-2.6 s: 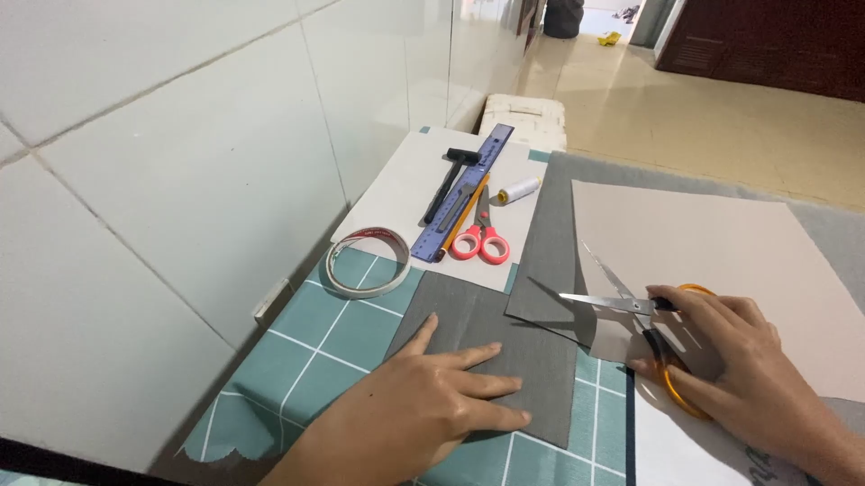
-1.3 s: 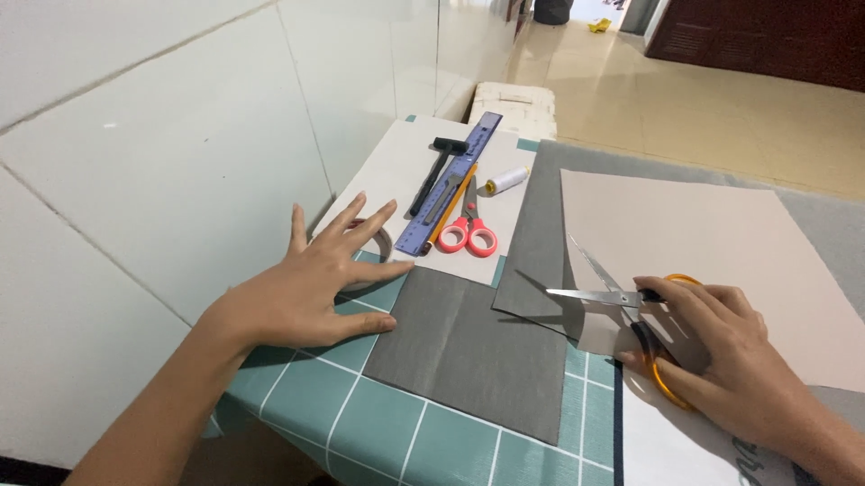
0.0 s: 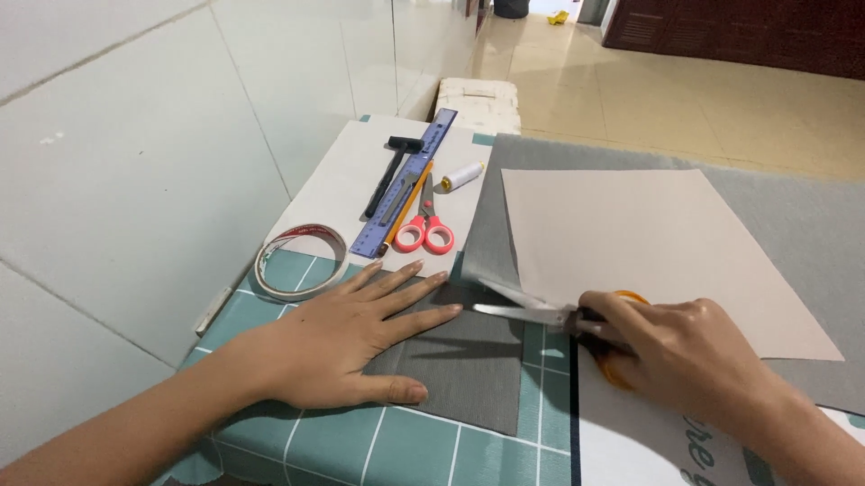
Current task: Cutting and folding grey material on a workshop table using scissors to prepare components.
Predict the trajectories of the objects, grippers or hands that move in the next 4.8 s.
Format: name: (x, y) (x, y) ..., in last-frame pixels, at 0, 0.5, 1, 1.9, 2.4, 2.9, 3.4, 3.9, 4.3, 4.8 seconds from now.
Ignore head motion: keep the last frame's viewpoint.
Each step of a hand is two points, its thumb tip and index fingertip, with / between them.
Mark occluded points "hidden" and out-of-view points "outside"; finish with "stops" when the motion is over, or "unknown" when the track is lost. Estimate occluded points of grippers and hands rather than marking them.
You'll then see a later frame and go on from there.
orange-handled scissors: (570, 319) (631, 275) (629, 280) (629, 280) (629, 281) (627, 283) (630, 283) (630, 286) (632, 288) (641, 286)
large grey fabric sheet: (703, 216) (710, 218) (710, 220) (704, 217) (700, 217) (700, 216) (701, 215) (701, 217) (697, 214) (685, 210)
left hand: (428, 394)/(461, 308) (428, 393)/(461, 308) (480, 340)/(482, 300) (487, 402)/(493, 309) (486, 406)/(496, 313) (481, 423)/(512, 307) (482, 426)/(517, 308) (481, 428)/(517, 309) (488, 404)/(504, 324) (331, 276)/(363, 267)
right hand: (607, 342)/(590, 305) (618, 299)/(622, 267) (618, 301)/(619, 273) (618, 305)/(621, 274) (619, 308)/(621, 273) (617, 308)/(622, 277) (617, 310)/(622, 277) (616, 311)/(623, 281) (626, 316)/(629, 283) (625, 312)/(635, 285)

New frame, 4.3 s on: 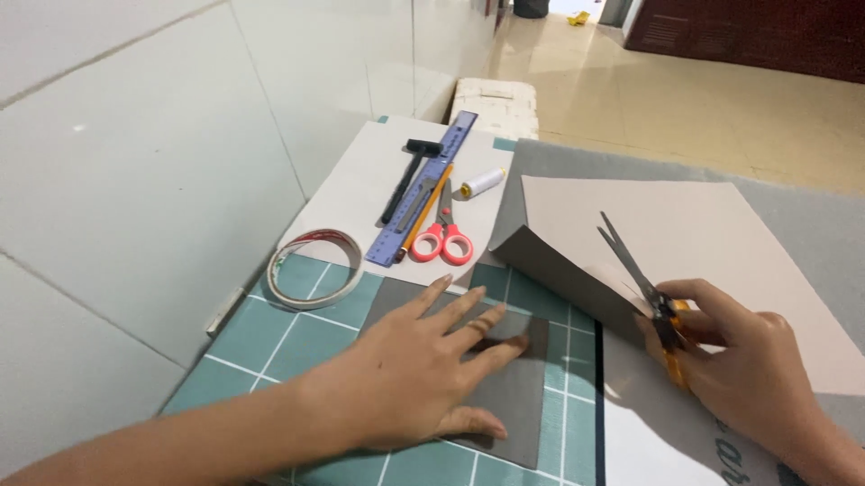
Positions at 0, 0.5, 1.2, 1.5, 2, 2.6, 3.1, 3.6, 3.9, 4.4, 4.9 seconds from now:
large grey fabric sheet: (735, 232) (723, 227) stops
left hand: (505, 430)/(523, 342) (344, 284)/(377, 276) (346, 294)/(369, 278) (353, 294)/(368, 278) (350, 294)/(386, 264) (387, 313)/(390, 282) (383, 356)/(405, 282) (351, 425)/(401, 285) (352, 420)/(399, 292) stops

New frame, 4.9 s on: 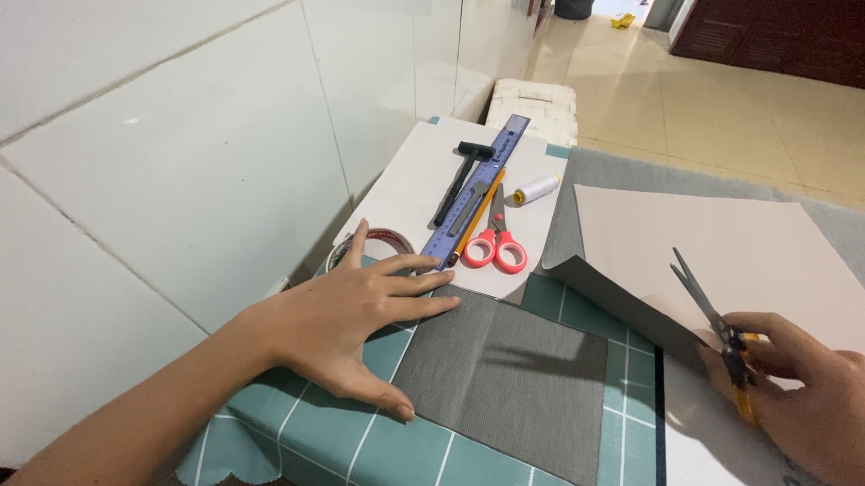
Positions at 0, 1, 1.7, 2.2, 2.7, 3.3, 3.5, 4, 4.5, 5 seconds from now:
orange-handled scissors: (729, 339) (709, 339) (714, 335) (764, 355) (732, 398) (725, 408) (730, 402) (727, 411) (725, 413) (718, 416)
small grey fabric rectangle: (501, 378) (501, 378) (505, 384) (587, 351) (578, 356) (571, 365) (571, 365) (565, 372) stops
large grey fabric sheet: (797, 251) (809, 257) (839, 272) (828, 282) stops
left hand: (406, 423)/(459, 300) (465, 359)/(462, 331) (567, 389)/(527, 316) (631, 284)/(548, 268) (624, 287)/(555, 295) (620, 292)/(538, 290) (618, 290)/(550, 302) (621, 300)/(619, 307) (621, 298)/(555, 311) (616, 296)/(548, 303)
right hand: (713, 357)/(726, 332) (710, 366)/(714, 334) (704, 365)/(715, 337) (724, 385)/(713, 339) (685, 414)/(672, 400) (678, 427)/(654, 394) (698, 436)/(676, 416) (689, 434)/(660, 405) (679, 436)/(657, 410) (673, 436)/(647, 390)

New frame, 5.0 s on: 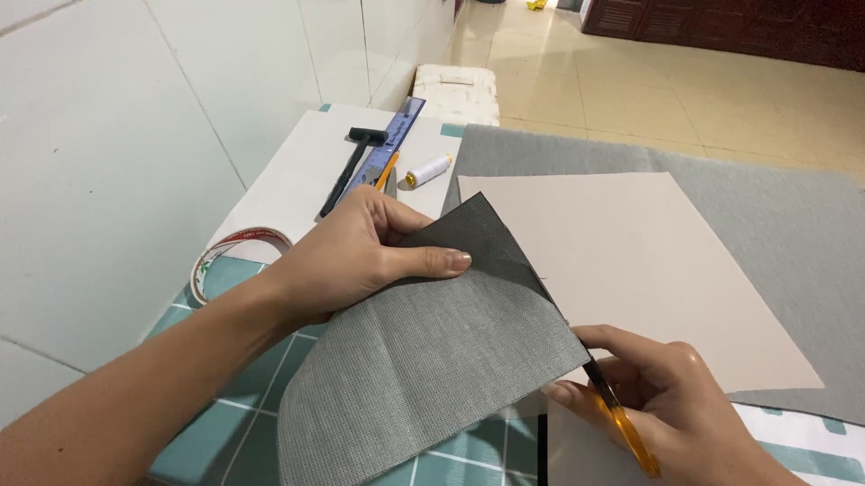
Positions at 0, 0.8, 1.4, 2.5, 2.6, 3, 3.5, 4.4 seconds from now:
orange-handled scissors: (591, 364) (602, 378) (599, 388) (614, 412) (614, 411) (596, 395) (583, 380) (574, 367)
small grey fabric rectangle: (427, 348) (440, 370) (436, 369) (451, 388) (450, 387) (470, 390) (478, 402) (477, 405)
left hand: (470, 264)/(398, 280) (489, 290)/(450, 317) (481, 289)/(455, 312) (498, 307)/(438, 329) (499, 308)/(428, 322) (500, 289)/(501, 322) (508, 308)/(510, 329) (505, 311)/(517, 323)
right hand: (553, 391)/(532, 352) (564, 402)/(541, 364) (559, 394)/(538, 358) (553, 391)/(531, 349) (555, 390)/(532, 352) (547, 401)/(528, 375) (553, 403)/(536, 385) (559, 405)/(538, 375)

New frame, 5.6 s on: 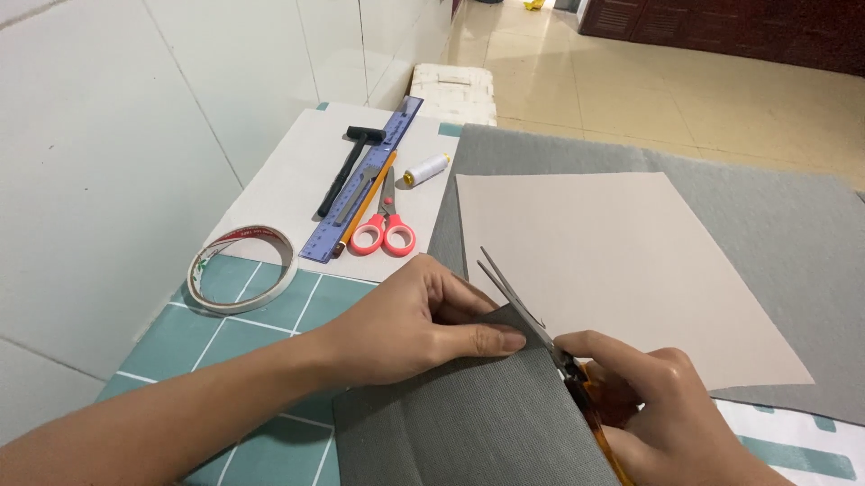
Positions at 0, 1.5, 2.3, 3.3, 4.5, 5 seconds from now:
orange-handled scissors: (566, 367) (618, 288) (614, 309) (632, 283) (626, 282) (641, 290)
small grey fabric rectangle: (473, 425) (431, 391) (434, 397) (434, 397) (415, 395) (426, 419)
thin grey fabric strip: (548, 299) (548, 299) (517, 278) (287, 203) (301, 188) (301, 188)
left hand: (523, 343)/(530, 355) (475, 357)/(485, 279) (502, 270)/(494, 287) (307, 194)/(299, 186) (467, 332)/(434, 304) (426, 240)/(419, 235)
right hand: (581, 412)/(541, 371) (604, 323)/(626, 276) (642, 339)/(612, 310) (653, 312)/(650, 283) (646, 314)/(619, 288) (698, 315)/(670, 273)

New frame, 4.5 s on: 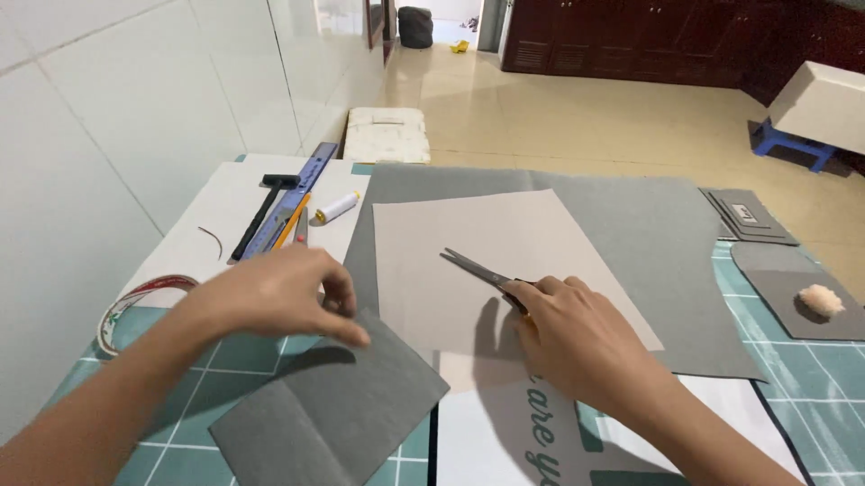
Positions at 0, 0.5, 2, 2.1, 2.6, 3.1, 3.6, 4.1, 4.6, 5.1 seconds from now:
orange-handled scissors: (508, 286) (521, 291) (513, 274) (513, 275) (515, 278) (489, 238) (392, 168) (359, 147) (385, 152) (390, 148)
small grey fabric rectangle: (331, 412) (342, 432) stops
white paper sheet: (247, 227) (247, 227) (259, 227) (259, 227) (262, 232) (260, 233) (264, 231) (263, 234) (268, 233) (268, 227)
left hand: (367, 346)/(342, 326) (329, 270)/(328, 267) (202, 220)/(200, 210) (198, 220)/(198, 210) (207, 230)/(197, 217) (217, 176)/(223, 161) (232, 170)/(232, 137) (226, 165)/(241, 149) (227, 155)/(243, 145) (222, 160)/(236, 145)
right hand: (523, 311)/(507, 292) (561, 305)/(544, 274) (547, 301)/(527, 269) (545, 301)/(525, 269) (543, 302)/(527, 273) (510, 263)/(498, 236) (408, 199)/(404, 162) (391, 168)/(370, 135) (402, 172)/(402, 141) (392, 169)/(401, 145)

